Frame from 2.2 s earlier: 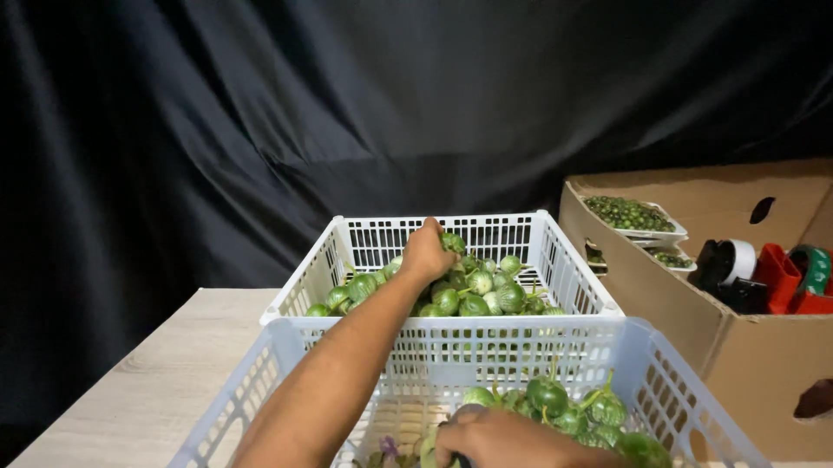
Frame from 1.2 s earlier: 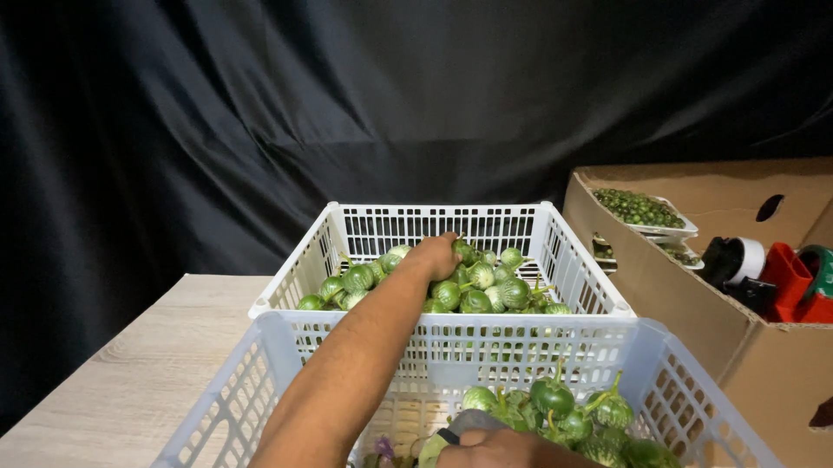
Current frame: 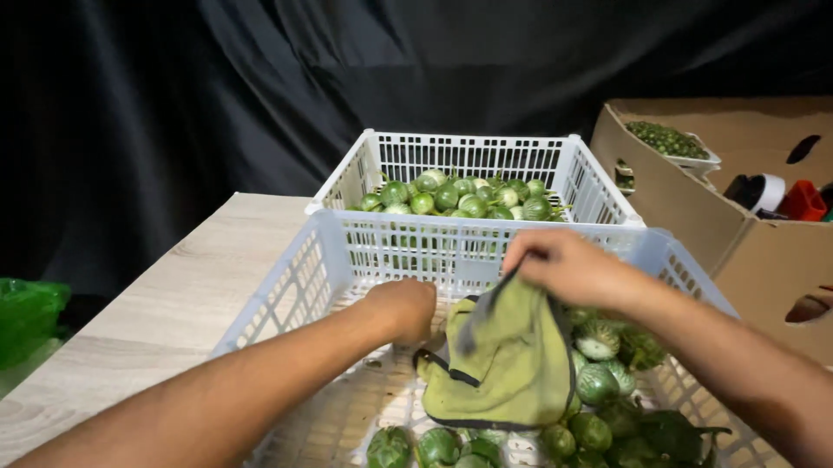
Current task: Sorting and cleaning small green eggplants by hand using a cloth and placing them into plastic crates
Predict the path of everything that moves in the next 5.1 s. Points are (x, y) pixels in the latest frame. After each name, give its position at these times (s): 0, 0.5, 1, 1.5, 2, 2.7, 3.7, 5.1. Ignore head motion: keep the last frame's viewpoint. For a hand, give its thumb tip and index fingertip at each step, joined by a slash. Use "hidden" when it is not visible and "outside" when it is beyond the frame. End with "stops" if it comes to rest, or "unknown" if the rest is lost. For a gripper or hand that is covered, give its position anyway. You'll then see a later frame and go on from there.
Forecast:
green cloth with dark trim: (505, 358) (611, 254) (555, 333) (653, 235) (794, 261) (607, 340) (540, 357) (595, 299)
small round green eggplant: hidden hidden hidden hidden hidden (508, 251) hidden (563, 195)
left hand: (430, 331)/(424, 314) (457, 340)/(442, 347) (461, 399)/(460, 368) (537, 432)/(526, 406) (665, 342)/(644, 339) (522, 287)/(513, 228) (504, 288)/(495, 263) (563, 212)/(563, 176)
right hand: (528, 277)/(504, 266) (703, 127)/(712, 113) (538, 225)/(540, 194) (778, 33)/(792, 11) outside (556, 196)/(549, 171) (481, 267)/(484, 243) (593, 170)/(577, 191)

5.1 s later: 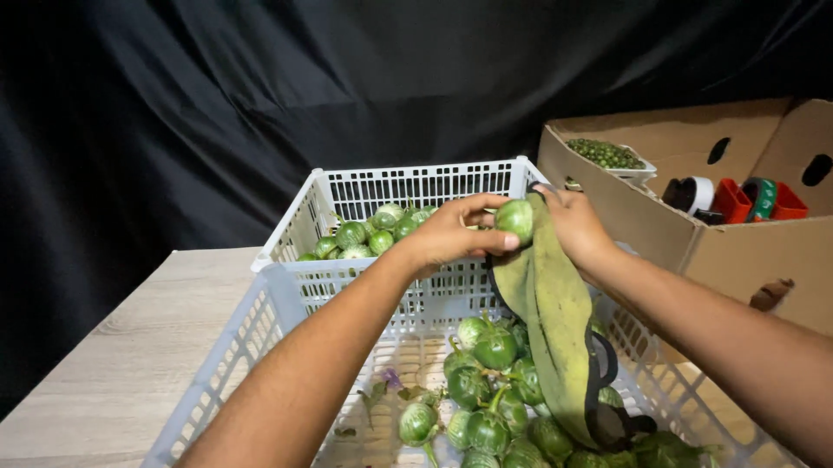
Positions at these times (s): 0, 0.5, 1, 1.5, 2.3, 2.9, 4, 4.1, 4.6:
green cloth with dark trim: (560, 319) (543, 330) (544, 334) (545, 332) (549, 331) (546, 338) (560, 324) (565, 322) (553, 331)
small round green eggplant: (514, 221) (508, 223) (493, 229) (510, 232) (508, 233) (501, 229) (526, 239) (531, 236) (508, 231)
left hand: (516, 239)/(511, 201) (513, 249)/(508, 201) (514, 250)/(501, 214) (520, 260)/(507, 215) (517, 263)/(511, 211) (515, 257)/(510, 207) (529, 270)/(529, 207) (532, 268)/(533, 203) (513, 254)/(516, 215)
right hand: (538, 191)/(526, 213) (529, 192)/(517, 202) (499, 211)/(505, 214) (526, 200)/(516, 213) (525, 200)/(517, 214) (515, 206)/(514, 215) (540, 196)/(534, 210) (541, 195)/(535, 209) (519, 201)/(522, 199)

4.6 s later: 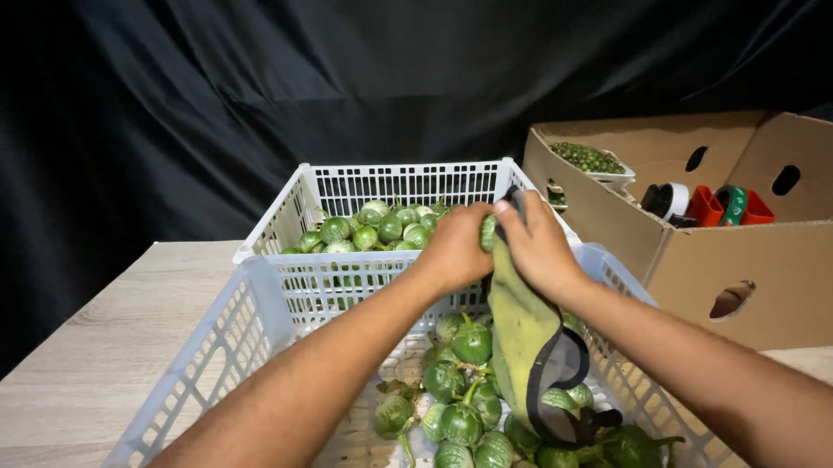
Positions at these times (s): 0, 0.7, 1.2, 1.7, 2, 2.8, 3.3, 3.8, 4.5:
green cloth with dark trim: (531, 331) (548, 325) (531, 330) (531, 324) (541, 317) (538, 325) (544, 321) (537, 331) (534, 333)
small round green eggplant: (491, 233) (521, 231) (487, 232) (498, 225) (508, 232) (506, 234) (517, 228) (514, 239) (500, 236)
left hand: (495, 256)/(499, 217) (522, 265)/(530, 208) (495, 253)/(498, 215) (514, 237)/(502, 225) (516, 258)/(511, 213) (507, 262)/(514, 211) (529, 251)/(521, 207) (518, 265)/(525, 212) (514, 256)/(515, 213)
right hand: (501, 204)/(505, 202) (539, 195)/(525, 224) (480, 209)/(501, 206) (518, 189)/(510, 201) (534, 185)/(521, 205) (522, 200)/(509, 222) (535, 189)/(523, 217) (519, 200)/(508, 215) (515, 190)/(506, 210)

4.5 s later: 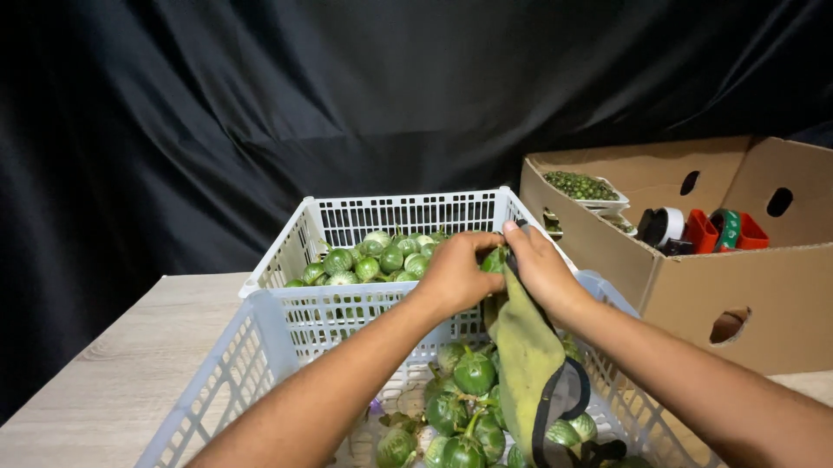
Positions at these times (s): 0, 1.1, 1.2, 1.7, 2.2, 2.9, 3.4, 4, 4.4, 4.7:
green cloth with dark trim: (531, 358) (524, 356) (523, 355) (539, 348) (534, 349) (537, 345) (531, 343) (524, 341) (525, 337) (531, 354)
small round green eggplant: (495, 263) (494, 249) (494, 253) (522, 259) (513, 257) (509, 251) (450, 222) (329, 265) hidden hidden
left hand: (508, 282)/(508, 240) (502, 263)/(494, 236) (499, 267)/(493, 237) (519, 282)/(511, 234) (512, 258)/(503, 245) (503, 268)/(506, 225) (449, 241)/(450, 206) (326, 263)/(326, 250) (323, 241)/(328, 238) (463, 337)/(449, 320)
right hand: (506, 218)/(499, 237) (504, 212)/(495, 239) (504, 217)/(499, 240) (525, 226)/(520, 257) (527, 227)/(512, 257) (519, 219)/(506, 255) (502, 232)/(484, 240) (487, 243)/(480, 243) (486, 244)/(480, 242) (487, 241)/(480, 248)

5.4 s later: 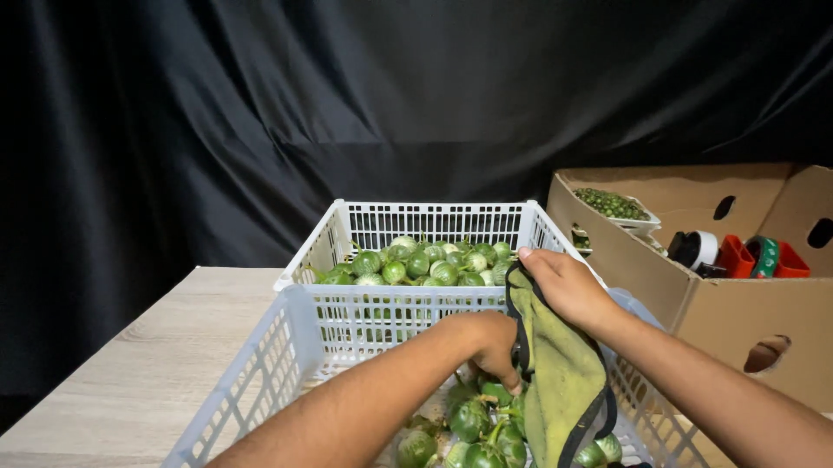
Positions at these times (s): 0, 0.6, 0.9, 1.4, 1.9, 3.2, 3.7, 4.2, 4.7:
green cloth with dark trim: (562, 377) (559, 352) (550, 383) (561, 378) (558, 373) (565, 376) (557, 381) (578, 368) (565, 369)
small round green eggplant: (496, 389) (519, 256) (508, 261) (545, 289) (530, 275) (535, 286) (531, 277) (556, 293) (541, 278)
left hand: (517, 399)/(503, 365) (525, 268)/(510, 241) (516, 282)/(513, 265) (540, 318)/(549, 271) (540, 299)/(522, 279) (549, 311)/(532, 289) (536, 302)/(525, 278) (548, 321)/(566, 265) (547, 307)/(530, 273)
right hand: (524, 248)/(521, 278) (557, 227)/(543, 246) (515, 253)/(518, 245) (546, 244)/(539, 265) (544, 237)/(540, 266) (532, 232)/(537, 263) (529, 238)/(523, 263) (561, 229)/(562, 268) (547, 224)/(539, 259)

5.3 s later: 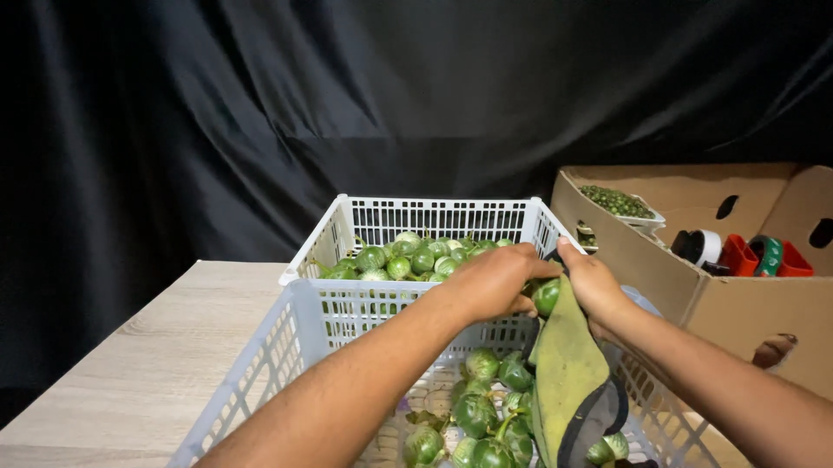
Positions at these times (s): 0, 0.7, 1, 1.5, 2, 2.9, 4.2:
green cloth with dark trim: (571, 371) (571, 370) (566, 372) (581, 369) (578, 369) (589, 349) (588, 380)
small round green eggplant: (548, 295) (545, 282) (533, 275) (557, 303) (548, 290) (573, 275) (572, 301)
left hand: (531, 313)/(554, 272) (548, 314)/(539, 272) (545, 303)/(532, 263) (543, 330)/(559, 279) (552, 320)/(546, 278) (565, 297)/(549, 269) (569, 324)/(566, 286)
right hand: (547, 236)/(541, 265) (552, 228)/(540, 257) (541, 236)/(527, 254) (553, 237)/(549, 270) (552, 235)/(547, 269) (594, 220)/(594, 255) (552, 248)/(547, 263)

